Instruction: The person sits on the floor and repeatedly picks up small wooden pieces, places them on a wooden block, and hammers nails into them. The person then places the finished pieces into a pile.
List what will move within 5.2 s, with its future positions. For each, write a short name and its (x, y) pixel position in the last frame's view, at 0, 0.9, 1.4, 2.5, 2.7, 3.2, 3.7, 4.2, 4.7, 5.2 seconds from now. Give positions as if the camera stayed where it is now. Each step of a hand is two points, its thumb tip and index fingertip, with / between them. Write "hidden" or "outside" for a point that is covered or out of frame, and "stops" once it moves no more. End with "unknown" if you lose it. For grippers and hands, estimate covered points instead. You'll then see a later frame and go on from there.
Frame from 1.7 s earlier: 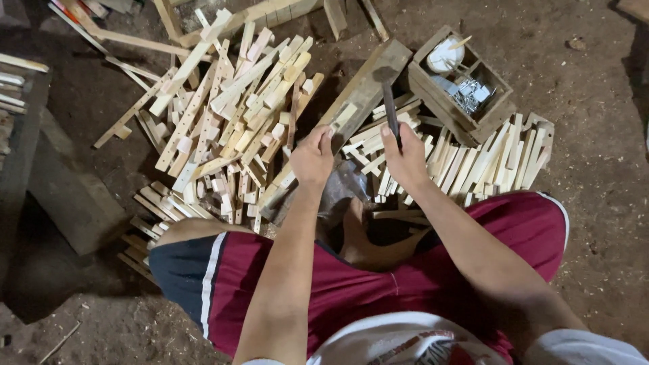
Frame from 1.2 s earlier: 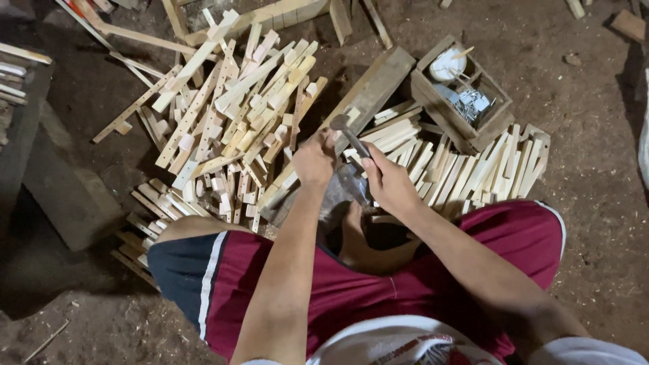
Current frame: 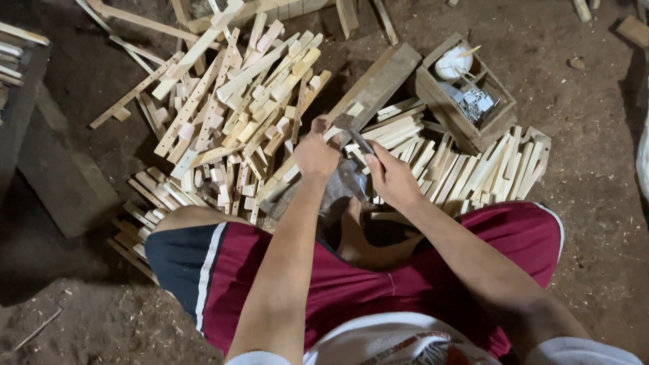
metal hammer with dark handle: (358, 138) (360, 133) (387, 98) (374, 112) stops
drilled wooden strip with blocks and short rail: (309, 154) (310, 153) (316, 147) (336, 154) (310, 149) stops
small steel nail: hidden hidden hidden hidden hidden hidden hidden (491, 113) (341, 148) hidden
left hand: (341, 137)/(328, 128) (335, 142)/(328, 131) (335, 140)/(327, 128) (359, 145)/(347, 148) (328, 145)/(319, 130) (332, 135)/(324, 127) (335, 133)/(332, 120) (332, 134)/(330, 120) (340, 137)/(336, 133) (327, 133)/(329, 130)
right hand: (368, 158)/(364, 139) (367, 152)/(365, 146) (388, 129)/(399, 109) (362, 161)/(358, 153) (449, 121)/(450, 112) (464, 109)/(462, 107) (488, 99)/(489, 100) (499, 103)/(491, 108) (348, 134)/(346, 139) (363, 139)/(382, 119)

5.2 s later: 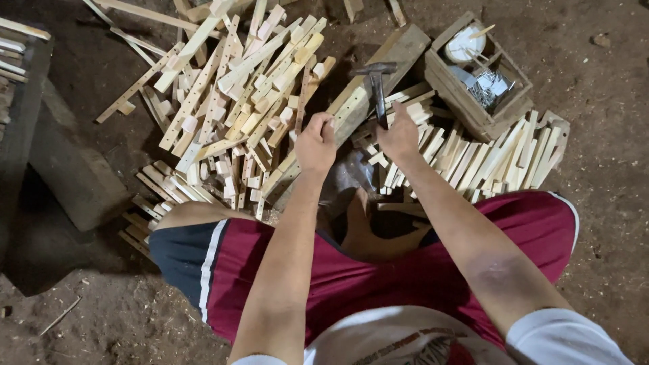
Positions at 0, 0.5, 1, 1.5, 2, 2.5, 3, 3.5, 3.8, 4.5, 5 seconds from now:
metal hammer with dark handle: (378, 95) (387, 108) (362, 134) (354, 133) (362, 128) (371, 137) (352, 134) (355, 131) (358, 135) (376, 121) (377, 120)
left hand: (332, 124)/(333, 120) (335, 126)/(336, 119) (338, 126)/(338, 123) (335, 127)/(333, 122) (342, 133)/(328, 122) (341, 135)/(333, 125) (341, 139)/(330, 143) (336, 142)/(329, 140) (340, 136)/(331, 142) (336, 137)/(329, 134) (336, 132)/(329, 127)
right hand: (369, 128)/(389, 107) (387, 135)/(385, 138) (373, 156)/(371, 164) (370, 154)/(374, 166) (374, 150)/(375, 161) (382, 160)/(368, 160) (365, 155)/(365, 165) (366, 152)/(369, 164) (367, 156)/(374, 161) (386, 145)/(382, 154) (380, 143)/(380, 152)

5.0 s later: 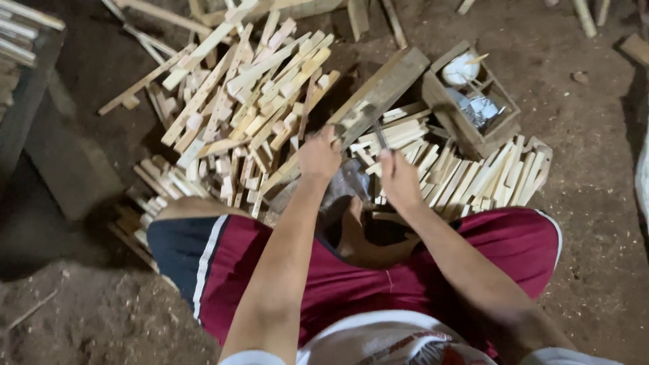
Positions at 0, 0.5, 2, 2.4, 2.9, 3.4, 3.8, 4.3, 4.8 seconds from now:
metal hammer with dark handle: (378, 131) (382, 105) (389, 108) (389, 108) (389, 108) (386, 104) (389, 122) (365, 138) (356, 138)
drilled wooden strip with blocks and short rail: (314, 148) (307, 130) (318, 147) stops
small steel nail: hidden hidden (476, 112) (424, 119) (345, 129) hidden hidden hidden hidden
left hand: (338, 140)/(331, 135) (295, 128)/(291, 128) (342, 142)/(332, 133) (345, 137)/(335, 122) (343, 134)/(344, 130) (333, 132)/(333, 128) (335, 135)/(334, 133) (342, 131)/(339, 130) (337, 139)/(335, 135)
right hand: (380, 153)/(379, 162) (379, 135)/(385, 128) (476, 113)/(481, 110) (444, 110)/(445, 113) (347, 137)/(349, 121) (378, 133)/(385, 125) (388, 150)/(384, 156) (374, 159)/(374, 168) (372, 160)/(370, 171)

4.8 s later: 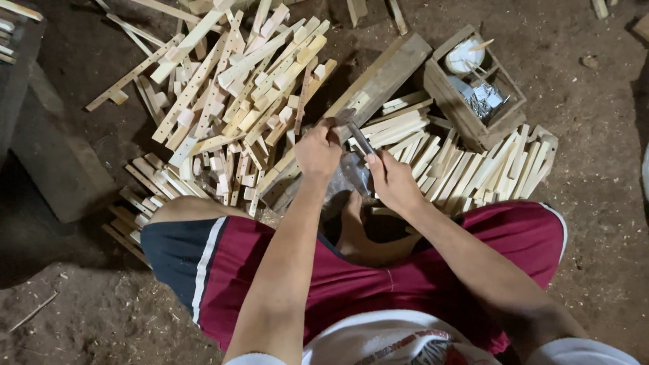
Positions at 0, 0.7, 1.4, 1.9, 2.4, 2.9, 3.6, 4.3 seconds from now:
metal hammer with dark handle: (357, 135) (356, 134) (359, 141) (375, 126) (405, 135) (379, 149) stops
drilled wooden strip with blocks and short rail: (313, 143) (312, 143) (312, 144) (312, 144) (322, 140) (339, 136) (341, 121) (98, 209)
left hand: (336, 133)/(335, 129) (338, 138)/(328, 128) (340, 135)/(329, 124) (338, 135)/(324, 121) (316, 125)/(312, 126) (329, 124)/(349, 128) (347, 135)/(351, 131) (16, 198)/(9, 218)
right hand: (374, 157)/(372, 168) (369, 157)/(371, 169) (368, 160)/(374, 168) (378, 151)/(381, 161) (402, 157)/(409, 159) (336, 200)/(335, 185) (343, 186)/(364, 156) (359, 170)/(362, 167)

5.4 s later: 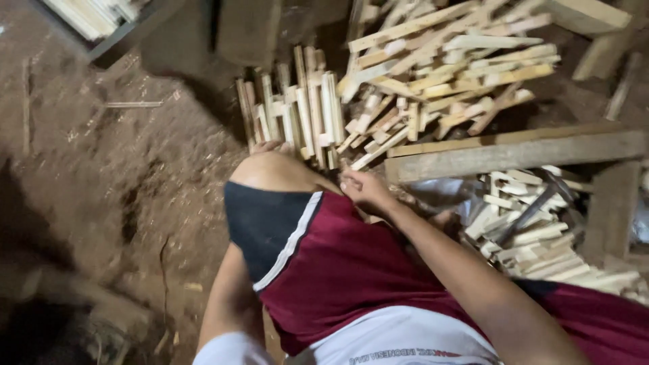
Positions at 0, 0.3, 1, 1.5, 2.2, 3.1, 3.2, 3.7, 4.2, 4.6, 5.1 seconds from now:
left hand: (264, 141)/(265, 135) (253, 118)/(247, 115) outside outside outside outside outside outside outside outside outside
right hand: (342, 188)/(342, 174) (377, 191)/(375, 182) (518, 182)/(507, 176) (584, 205)/(572, 202) (573, 193)/(566, 190) (578, 212)/(566, 209) (578, 213)/(566, 210) (570, 214)/(558, 214) (564, 207)/(552, 208) (539, 205)/(530, 208) (534, 205)/(527, 209)

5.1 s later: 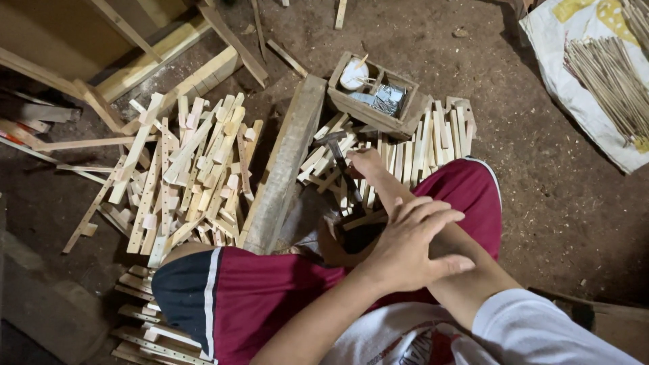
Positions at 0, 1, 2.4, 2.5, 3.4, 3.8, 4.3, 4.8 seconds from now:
short plain wooden stick: hidden hidden hidden hidden hidden (416, 154) (399, 151) (344, 165)
left hand: (470, 263)/(464, 215) (442, 241)/(448, 210) (467, 249)/(455, 210) (440, 228)/(429, 193) (305, 168)/(309, 183) (302, 167)/(300, 174) (296, 174)/(296, 174) (336, 190)/(336, 183)
right hand: (348, 156)/(352, 159) (352, 160)/(356, 163) (342, 159)/(344, 164) (342, 158)/(346, 161) (411, 145)/(418, 143) (411, 156)/(422, 155) (396, 147)/(403, 150) (345, 154)/(350, 160)

